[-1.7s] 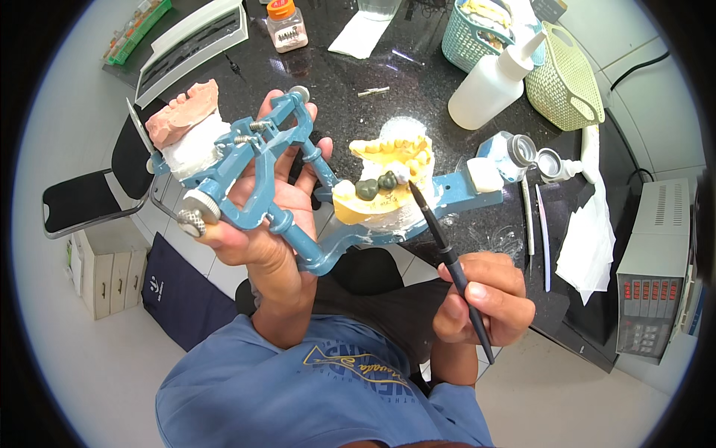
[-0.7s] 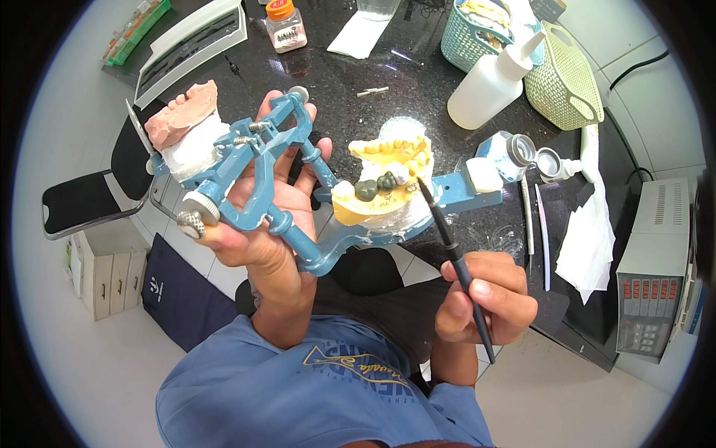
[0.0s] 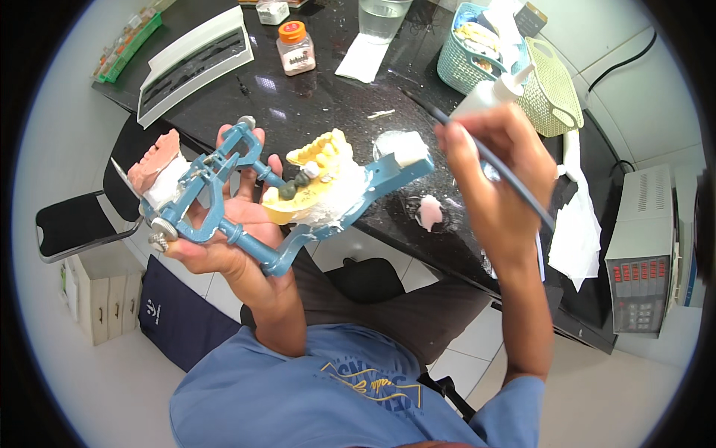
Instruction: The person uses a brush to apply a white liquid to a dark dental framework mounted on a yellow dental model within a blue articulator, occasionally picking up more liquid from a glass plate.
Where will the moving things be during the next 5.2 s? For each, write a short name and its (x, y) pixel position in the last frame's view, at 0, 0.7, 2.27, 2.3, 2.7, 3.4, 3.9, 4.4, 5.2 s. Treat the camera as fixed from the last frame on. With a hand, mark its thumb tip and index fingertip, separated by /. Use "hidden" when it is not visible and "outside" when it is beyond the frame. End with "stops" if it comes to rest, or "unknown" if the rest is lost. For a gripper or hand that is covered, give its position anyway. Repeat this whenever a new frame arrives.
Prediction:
dark-handled brush: (481, 150) (511, 187) (385, 249) (387, 249) (387, 248) (383, 249) (380, 249) (382, 248) (386, 248)
right hand: (454, 131)/(463, 127) (502, 195)/(509, 177) (378, 281)/(410, 271) stops

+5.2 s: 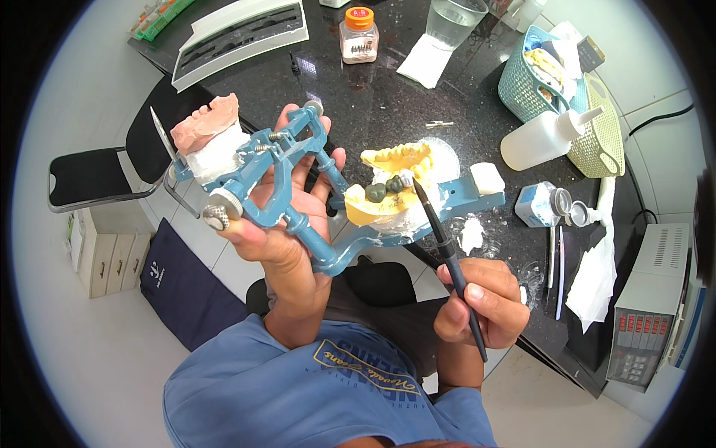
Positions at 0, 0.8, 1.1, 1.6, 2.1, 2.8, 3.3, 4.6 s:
blue articulator with dental models: (296, 223) (295, 217) (287, 218) (290, 226) (308, 241) (297, 224) stops
dark-handled brush: (453, 263) (577, 246) (605, 24) (590, 30) (576, 151) (472, 275) (456, 270) (449, 270)
left hand: (202, 240)/(258, 122) (204, 230)/(268, 123) (205, 234)/(261, 125) (208, 247)/(250, 140) (210, 265)/(249, 140) (209, 245)/(262, 122) (210, 252)/(258, 119) (212, 252)/(262, 119)
right hand: (436, 294)/(474, 289) (559, 278)/(584, 255) (575, 5)/(572, 13) (558, 23)/(560, 22) (556, 134)/(561, 132) (462, 304)/(494, 301) (446, 298)/(478, 297) (441, 296)/(473, 295)

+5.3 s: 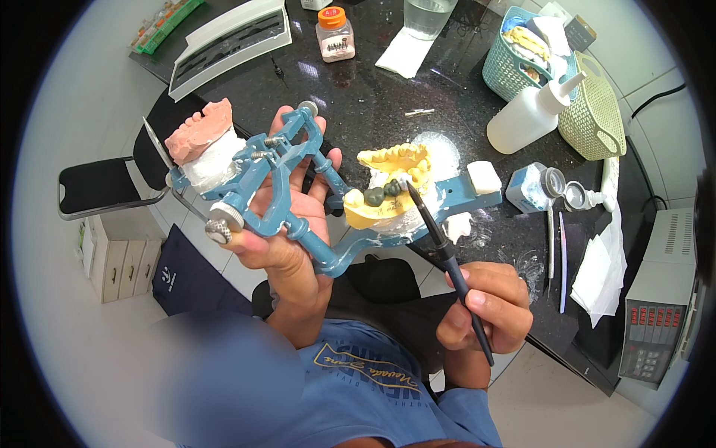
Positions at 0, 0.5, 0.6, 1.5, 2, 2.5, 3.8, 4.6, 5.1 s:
blue articulator with dental models: (298, 228) (301, 224) (278, 224) (319, 195) (347, 202) (351, 216) (317, 254) stops
dark-handled brush: (453, 269) (558, 287) (572, 301) (550, 344) (551, 347) (557, 348) (468, 284) stops
left hand: (209, 257)/(257, 124) (191, 255)/(262, 115) (176, 258)/(268, 113) (198, 268)/(240, 158) (272, 275)/(255, 158) (246, 275)/(264, 160) (253, 324)/(261, 137) (249, 316)/(254, 137) (250, 320)/(255, 139)
right hand: (445, 294)/(477, 292) (551, 317)/(566, 297) (576, 315)/(589, 295) (540, 329)/(547, 328) (540, 330)/(546, 331) (551, 334)/(557, 333) (446, 294)/(483, 278) (451, 294)/(486, 277) (452, 292)/(485, 278)

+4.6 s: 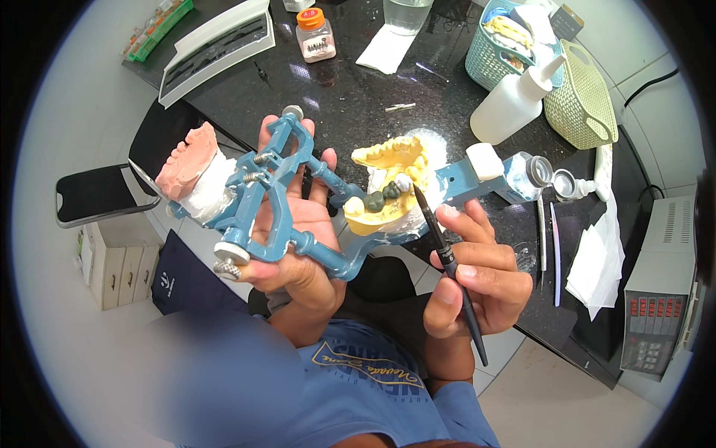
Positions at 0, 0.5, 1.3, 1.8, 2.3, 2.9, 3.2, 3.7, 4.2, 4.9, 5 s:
blue articulator with dental models: (303, 242) (303, 242) (303, 242) (304, 242) (305, 241) (306, 242) (306, 241) (302, 239) (303, 239) (293, 232) (291, 228)
dark-handled brush: (452, 270) (452, 270) (454, 268) (456, 267) (460, 268) (459, 267) (459, 266) (457, 265) (454, 264) (552, 297) (569, 307)

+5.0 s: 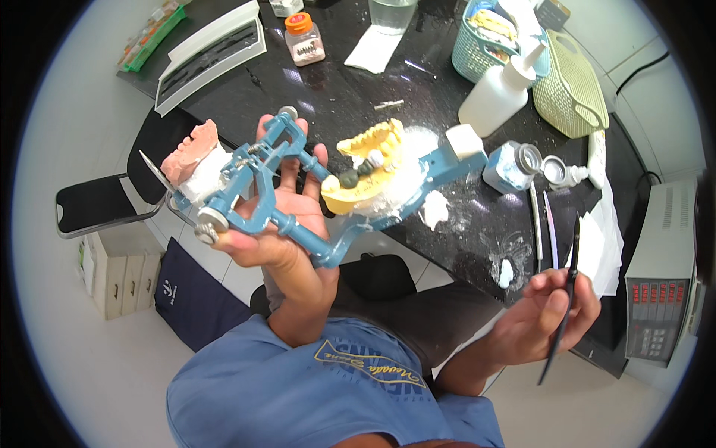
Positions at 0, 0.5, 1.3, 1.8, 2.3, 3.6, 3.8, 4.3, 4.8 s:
blue articulator with dental models: (286, 225) (341, 205) (336, 197) (332, 197) (336, 200) (304, 220) (305, 223) (302, 223) hidden
dark-handled brush: (567, 293) (553, 322) (546, 328) (544, 330) (543, 329) (462, 271) (453, 266) (446, 263) (445, 261)
left hand: (212, 252)/(239, 136) (248, 241)/(249, 153) (286, 253)/(246, 136) (251, 245)/(237, 156) (253, 239)/(233, 163) (212, 241)/(255, 122) (208, 245)/(256, 119) (227, 240)/(257, 120) unknown
right hand: (561, 296)/(579, 278) (542, 304)/(547, 302) (530, 314)/(539, 309) (528, 314)/(536, 311) (527, 312)/(536, 311) (436, 279)/(471, 285) (429, 269)/(461, 280) (430, 275)/(458, 273) (426, 272)/(456, 270)

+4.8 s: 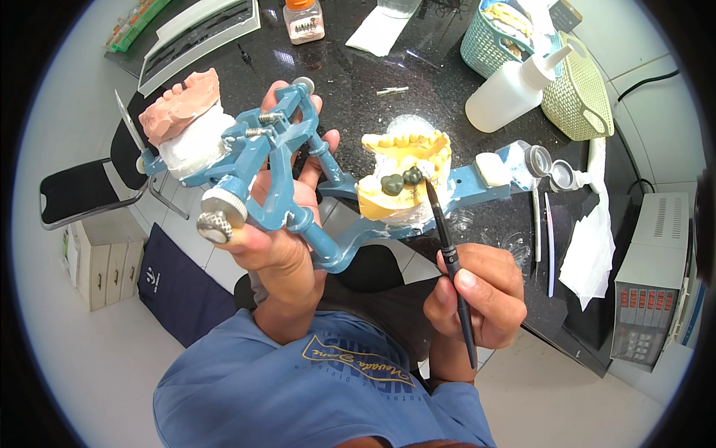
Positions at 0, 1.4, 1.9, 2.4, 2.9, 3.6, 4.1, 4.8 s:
blue articulator with dental models: hidden (296, 221) (298, 221) (297, 220) (296, 221) (297, 220) (293, 218) (281, 194)
dark-handled brush: (453, 265) (450, 268) (449, 265) (453, 264) (452, 264) (452, 263) (474, 267) (445, 255)
right hand: (431, 275)/(466, 275) (424, 272)/(460, 276) (419, 268)/(460, 274) (425, 271)/(463, 274) (421, 268)/(460, 272) (430, 275)/(464, 270) (438, 272)/(479, 284) (417, 266)/(456, 274)

